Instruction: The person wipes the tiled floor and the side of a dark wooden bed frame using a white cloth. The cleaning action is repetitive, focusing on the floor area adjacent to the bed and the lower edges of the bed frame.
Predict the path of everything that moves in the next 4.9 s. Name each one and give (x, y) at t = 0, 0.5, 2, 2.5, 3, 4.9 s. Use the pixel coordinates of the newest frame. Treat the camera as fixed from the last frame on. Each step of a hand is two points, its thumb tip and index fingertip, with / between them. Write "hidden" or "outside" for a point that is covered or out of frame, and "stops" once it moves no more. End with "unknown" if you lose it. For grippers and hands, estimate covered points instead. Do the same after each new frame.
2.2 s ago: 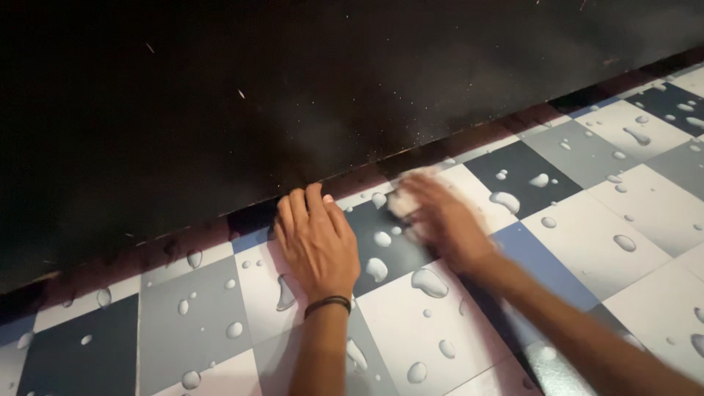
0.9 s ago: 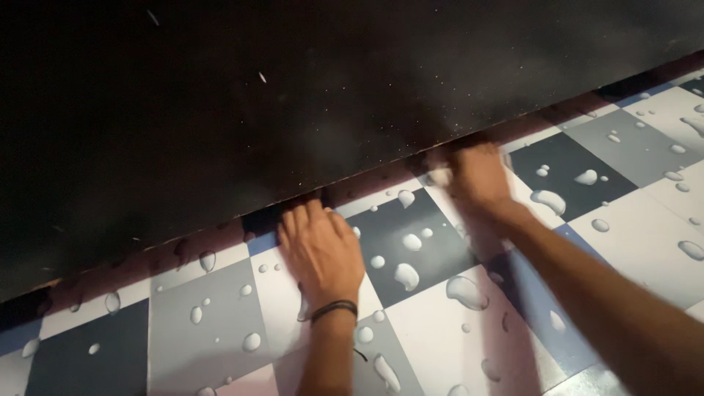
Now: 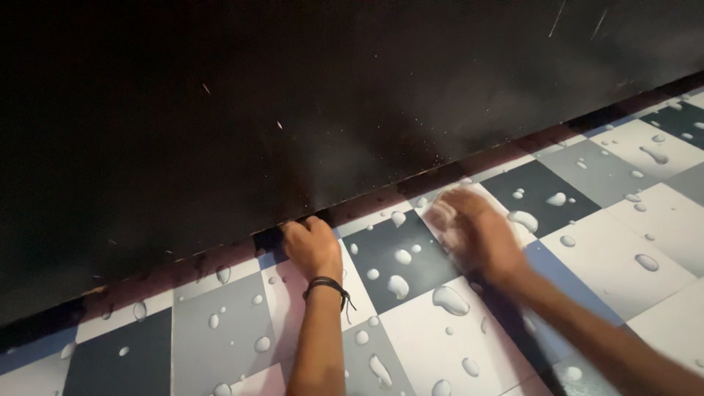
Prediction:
white cloth: (449, 212) (431, 220) (562, 178) (516, 179) (328, 239) (511, 198)
left hand: (306, 218)/(296, 218) (307, 228)/(296, 222) (433, 274)/(390, 201) (436, 275)/(388, 188) (341, 267)/(302, 227) (322, 238)/(313, 230)
right hand: (449, 223)/(438, 200) (435, 241)/(425, 211) (545, 186)/(548, 163) (491, 202)/(485, 164) (347, 237)/(329, 221) (495, 214)/(496, 194)

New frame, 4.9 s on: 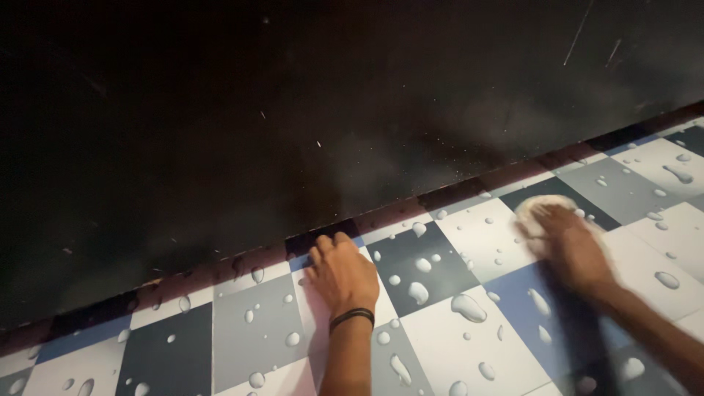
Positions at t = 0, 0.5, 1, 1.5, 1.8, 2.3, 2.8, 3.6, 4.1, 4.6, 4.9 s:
white cloth: (543, 215) (419, 246) (561, 216) (674, 222) outside outside hidden hidden hidden hidden outside
left hand: (353, 252)/(344, 244) (397, 260)/(386, 230) (489, 282)/(452, 216) (489, 267)/(465, 239) (533, 189)/(522, 163) outside unknown
right hand: (527, 231)/(527, 211) (445, 271)/(419, 237) (546, 232)/(559, 210) (659, 244)/(660, 200) outside/(701, 95) outside unknown

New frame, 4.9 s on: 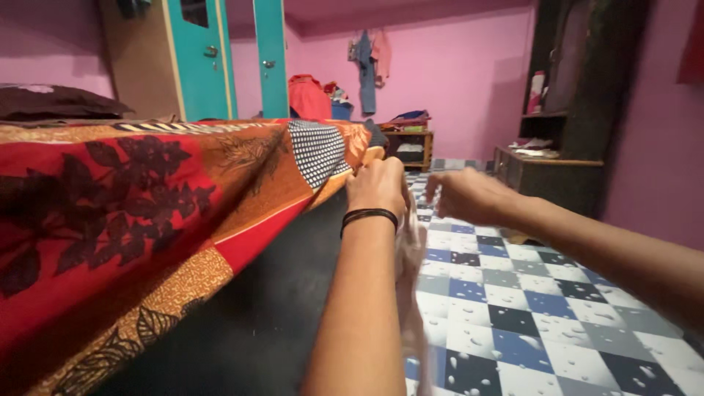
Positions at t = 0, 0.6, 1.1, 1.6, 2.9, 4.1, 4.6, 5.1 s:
white cloth: (412, 270) (385, 291) (387, 315) (372, 377) outside outside outside outside
left hand: (397, 191)/(396, 180) (379, 208)/(376, 194) (381, 244)/(364, 226) (357, 349)/(349, 336) outside outside outside outside
right hand: (440, 207)/(431, 199) (402, 212)/(394, 213) (401, 232)/(393, 224) (371, 333)/(357, 324) outside outside outside outside

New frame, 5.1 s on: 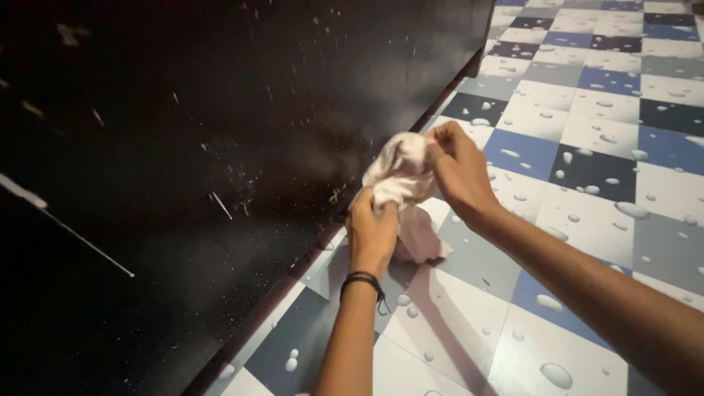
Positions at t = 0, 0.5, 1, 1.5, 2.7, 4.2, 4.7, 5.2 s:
white cloth: (405, 189) (384, 223) (355, 237) (412, 213) (484, 212) (495, 162) (364, 215) (414, 176)
left hand: (394, 203)/(387, 194) (358, 217)/(366, 210) (329, 258)/(324, 233) (315, 256)/(305, 245) (353, 261)/(342, 245) (343, 241)/(324, 219) (341, 222)/(333, 237) (329, 226)/(322, 241)
right hand: (428, 141)/(424, 147) (379, 223)/(376, 214) (341, 302)/(326, 263) (393, 236)/(385, 212) (510, 247)/(486, 208) (482, 189)/(472, 168) (362, 231)/(347, 219) (406, 229)/(393, 199)

